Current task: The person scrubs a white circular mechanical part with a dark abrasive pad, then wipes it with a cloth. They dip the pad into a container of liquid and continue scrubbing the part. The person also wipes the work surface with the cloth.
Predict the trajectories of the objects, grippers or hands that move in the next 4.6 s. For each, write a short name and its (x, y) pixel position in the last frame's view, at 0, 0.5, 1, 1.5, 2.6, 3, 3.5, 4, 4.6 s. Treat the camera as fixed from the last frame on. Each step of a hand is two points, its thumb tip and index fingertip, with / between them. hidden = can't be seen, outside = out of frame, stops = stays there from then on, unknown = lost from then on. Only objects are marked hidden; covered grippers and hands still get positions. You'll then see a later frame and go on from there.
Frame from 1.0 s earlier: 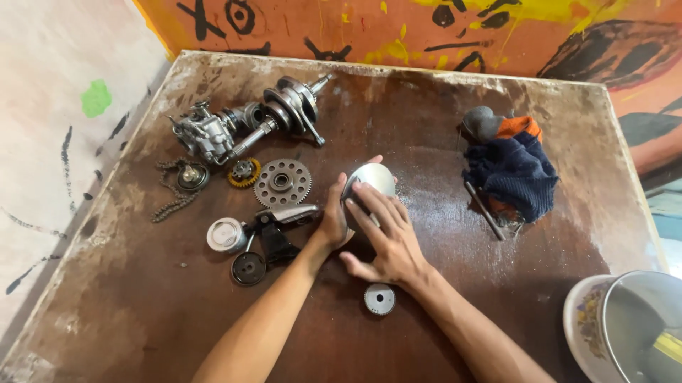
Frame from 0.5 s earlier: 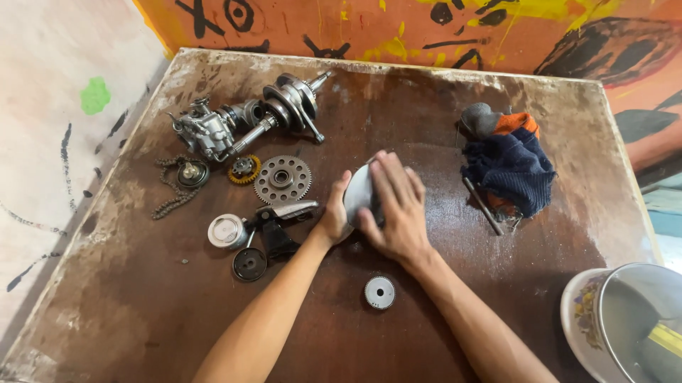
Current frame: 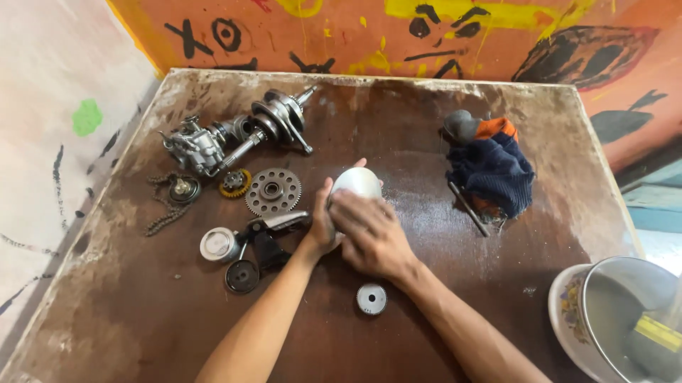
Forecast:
dark abrasive pad: (335, 202) (363, 189) (405, 193) (630, 305) (643, 307) (674, 306) (670, 314) outside (532, 210)
left hand: (325, 181)/(365, 167) (324, 180)/(369, 167) (319, 175)/(357, 161) (320, 178)/(357, 169) (323, 179)/(359, 169) (324, 180)/(360, 170) (325, 179)/(360, 170) (324, 179)/(359, 170) (309, 178)/(354, 168)
right hand: (348, 232)/(342, 201) (360, 211)/(353, 186) (414, 203)/(407, 189) (636, 308)/(639, 289) (657, 323)/(678, 309) (659, 307)/(668, 297) (651, 314)/(666, 296) (662, 314)/(666, 301) (533, 217)/(554, 202)

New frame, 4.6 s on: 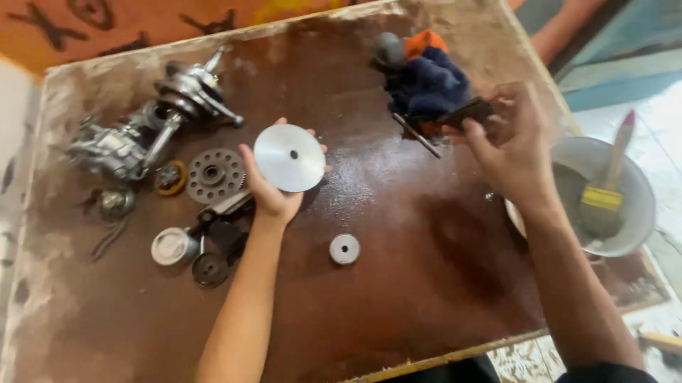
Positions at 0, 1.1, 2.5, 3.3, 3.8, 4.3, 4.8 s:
silver-white metal pulley disc: (290, 157) (285, 152) (282, 149) (298, 157) (305, 153) (296, 152) (292, 155)
dark abrasive pad: (467, 113) (269, 143) (295, 172) (312, 148) (295, 172) (302, 162) (310, 151)
left hand: (238, 144)/(284, 119) (238, 141)/(283, 112) (240, 137)/(273, 115) (246, 141)/(295, 110) (251, 148)/(310, 117) (251, 145)/(306, 115) (233, 143)/(289, 113)
right hand: (469, 120)/(486, 99) (269, 188)/(263, 142) (305, 200)/(289, 166) (316, 170)/(313, 127) (306, 201)/(290, 165) (304, 186)/(301, 140) (314, 183)/(305, 144)

